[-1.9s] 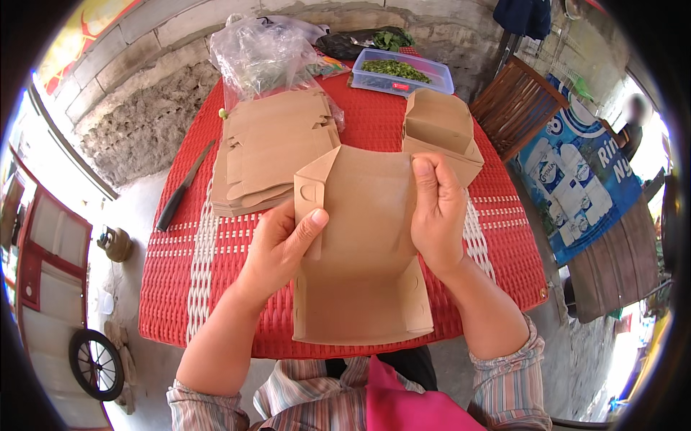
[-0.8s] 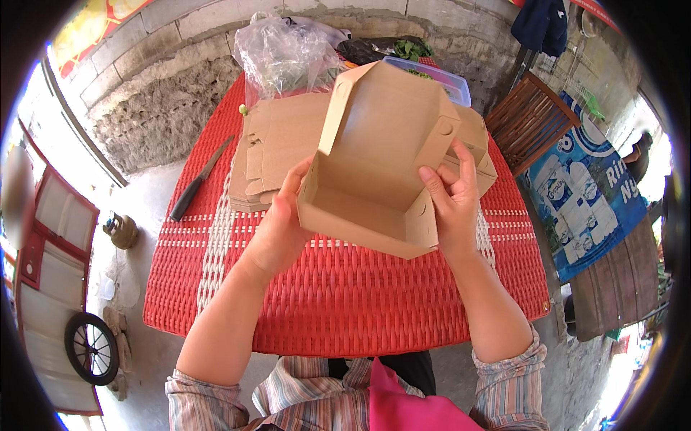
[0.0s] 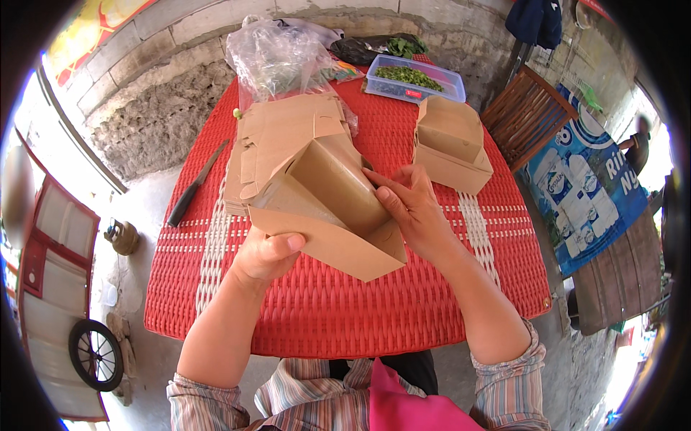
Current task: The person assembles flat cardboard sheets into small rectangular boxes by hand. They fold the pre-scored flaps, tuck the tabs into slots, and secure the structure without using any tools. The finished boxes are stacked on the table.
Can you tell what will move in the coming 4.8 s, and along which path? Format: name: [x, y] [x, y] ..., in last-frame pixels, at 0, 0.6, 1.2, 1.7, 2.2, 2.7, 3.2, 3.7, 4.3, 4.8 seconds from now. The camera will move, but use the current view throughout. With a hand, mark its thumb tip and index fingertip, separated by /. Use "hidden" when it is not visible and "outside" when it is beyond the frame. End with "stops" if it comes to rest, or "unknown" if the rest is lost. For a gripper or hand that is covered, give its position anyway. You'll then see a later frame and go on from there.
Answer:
brown cardboard box: [327, 210] [338, 222] [352, 243] [361, 208] [354, 207] [341, 190] [343, 201] [309, 199] hidden hidden
stack of nested cardboard boxes: [451, 145] [451, 145] [451, 145] [451, 145] [451, 145] [441, 104] [401, 124] [358, 154] [317, 172] [318, 182]
left hand: [296, 239]/[307, 177] [248, 199]/[277, 130] [319, 211]/[321, 206] [357, 254]/[319, 156] [318, 215]/[319, 169] [317, 204]/[301, 161] [338, 217]/[309, 162] [336, 221]/[301, 159] [248, 169]/[252, 148] [243, 170]/[263, 151]
right hand: [378, 195]/[378, 165] [378, 208]/[375, 191] [387, 216]/[379, 202] [392, 189]/[388, 174] [440, 156]/[445, 133] [435, 163]/[436, 155] [410, 184]/[412, 166] [370, 228]/[358, 215] [357, 254]/[339, 245] [349, 260]/[327, 249]

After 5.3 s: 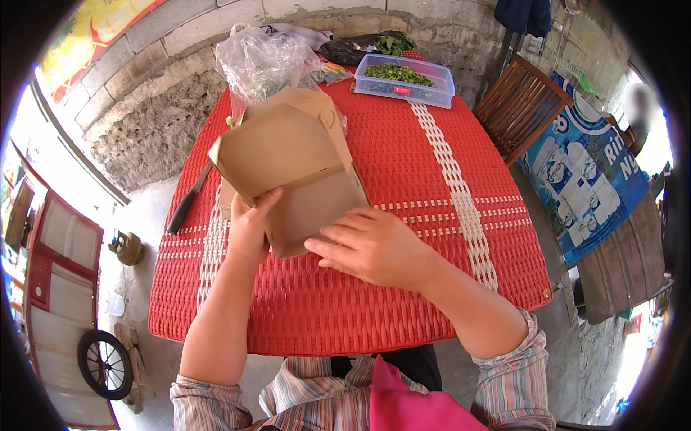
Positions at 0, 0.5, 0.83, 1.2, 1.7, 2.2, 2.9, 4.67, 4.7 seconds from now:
stack of nested cardboard boxes: [297, 178] [308, 198] [319, 200] [320, 192] [336, 199] [341, 207] [448, 139] [435, 133] [435, 133]
flat die-cut cardboard sheet: [270, 145] [270, 145] [270, 145] [270, 145] [270, 145] [270, 145] [270, 145] [330, 200] [329, 201]
left hand: [280, 190]/[264, 170] [276, 211]/[281, 182] [293, 205]/[290, 183] [303, 204]/[294, 184] [281, 185]/[288, 176] [301, 197]/[286, 177] [297, 192]/[286, 168] [336, 271]/[335, 264] [336, 272]/[334, 265]
right hand: [334, 256]/[313, 242] [379, 170]/[379, 149] [380, 177]/[390, 145] [361, 194]/[368, 155] [372, 183]/[385, 145] [368, 196]/[386, 153] [470, 152]/[466, 133] [365, 262]/[363, 259] [365, 264]/[364, 259]

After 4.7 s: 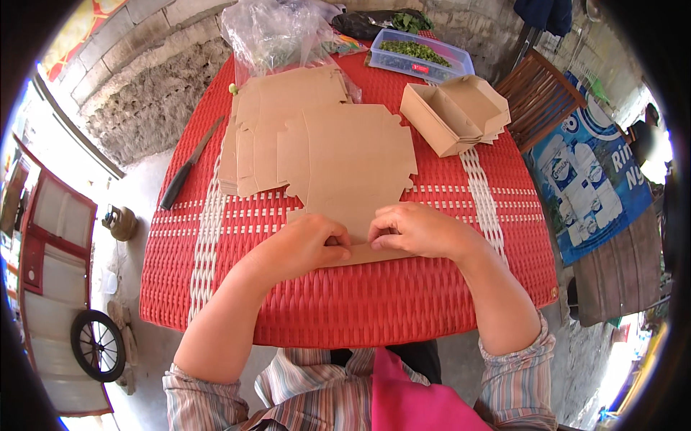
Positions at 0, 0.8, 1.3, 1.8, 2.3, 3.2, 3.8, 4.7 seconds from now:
flat die-cut cardboard sheet: [349, 177] [345, 187] [348, 193] [339, 191] [345, 193] [348, 209] [481, 328] [385, 253]
left hand: [344, 255]/[342, 246] [329, 266]/[319, 233] [314, 261]/[307, 243] [310, 279]/[313, 254] [316, 226]/[305, 197] [314, 219]/[300, 178] [334, 198]/[322, 151] [341, 199]/[343, 204]
right hand: [376, 247]/[374, 242] [371, 264]/[369, 226] [404, 260]/[404, 232] [412, 244]/[392, 227] [404, 204]/[407, 171] [382, 238]/[354, 194] [431, 224]/[389, 169] [387, 212]/[380, 196]

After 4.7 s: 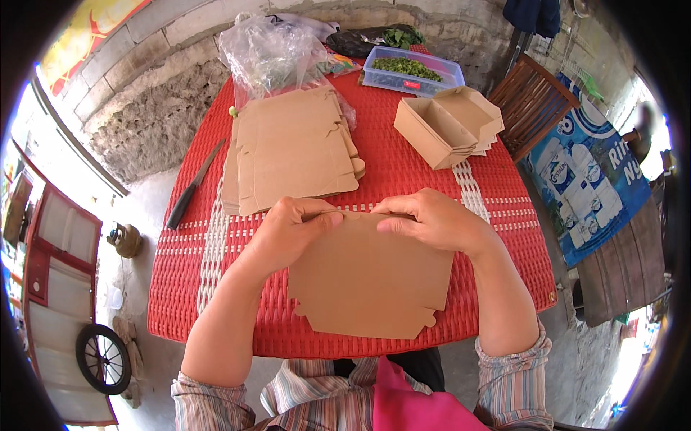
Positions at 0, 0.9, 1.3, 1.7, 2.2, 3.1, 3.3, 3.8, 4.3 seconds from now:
flat die-cut cardboard sheet: [370, 269] [361, 273] [353, 267] [353, 253] [356, 155] [328, 166] [335, 152] [333, 171] [350, 159]
left hand: [338, 219]/[340, 224] [333, 218]/[331, 216] [328, 210]/[325, 208] [316, 200]/[311, 202] [279, 157]/[256, 147] [327, 192]/[334, 178] [313, 179]/[309, 164] [328, 191]/[337, 192] [329, 189]/[343, 207]
right hand: [381, 230]/[375, 215] [376, 217]/[376, 217] [380, 207]/[388, 212] [391, 190]/[403, 196] [425, 148]/[421, 151] [373, 193]/[365, 165] [386, 184]/[379, 162] [387, 197]/[351, 164] [359, 204]/[356, 212]

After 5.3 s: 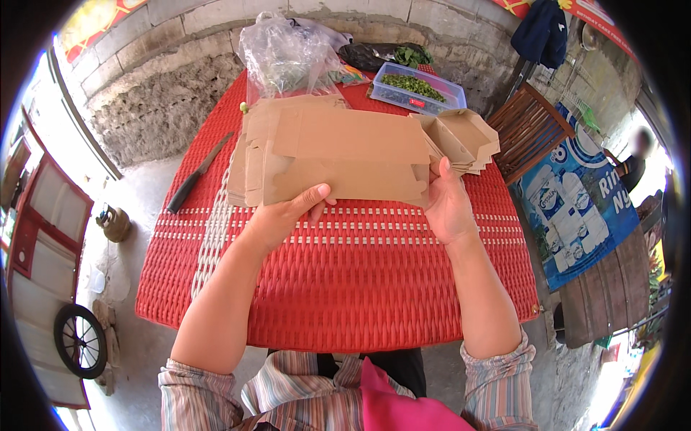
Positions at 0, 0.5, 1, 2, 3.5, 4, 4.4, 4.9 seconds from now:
flat die-cut cardboard sheet: [348, 157] [359, 178] [335, 281] [340, 273] [345, 266] [350, 267] [351, 272] [386, 288]
left hand: [327, 184]/[328, 191] [256, 190]/[275, 173] [261, 255]/[248, 225] [318, 357]/[315, 344] [299, 359]/[317, 335] [299, 346]/[303, 324] [315, 356]/[325, 350] [308, 343]/[309, 337]
right hand: [444, 153]/[417, 144] [433, 188]/[430, 184] [428, 310]/[420, 313] [397, 350]/[370, 351] [378, 345]/[373, 330] [397, 327]/[411, 307] [348, 387]/[360, 357] [368, 359]/[358, 339]

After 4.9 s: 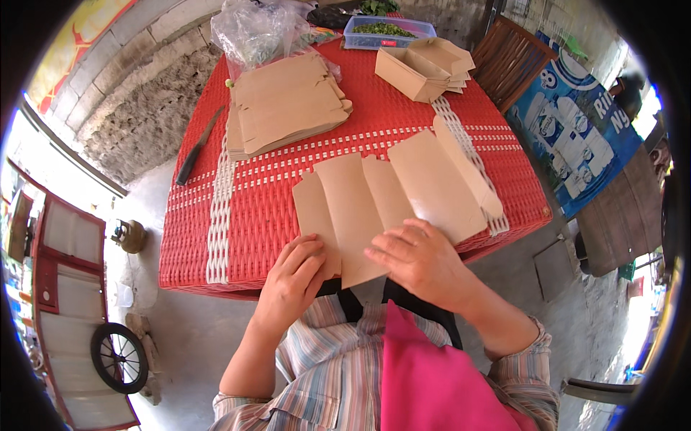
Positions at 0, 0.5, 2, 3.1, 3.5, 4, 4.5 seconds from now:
flat die-cut cardboard sheet: [389, 199] [391, 189] [360, 201] [349, 195] [351, 197] [353, 200] [328, 201]
left hand: [324, 271]/[323, 262] [320, 247]/[317, 238] [286, 283]/[282, 257] [349, 238]/[344, 231] [360, 265]/[369, 243] [364, 276]/[372, 249] [334, 272]/[342, 247]
right hand: [387, 277]/[372, 256] [359, 227]/[357, 203] [413, 274]/[403, 242] [401, 222]/[395, 215] [398, 255]/[390, 234] [399, 266]/[398, 240] [423, 274]/[411, 246]

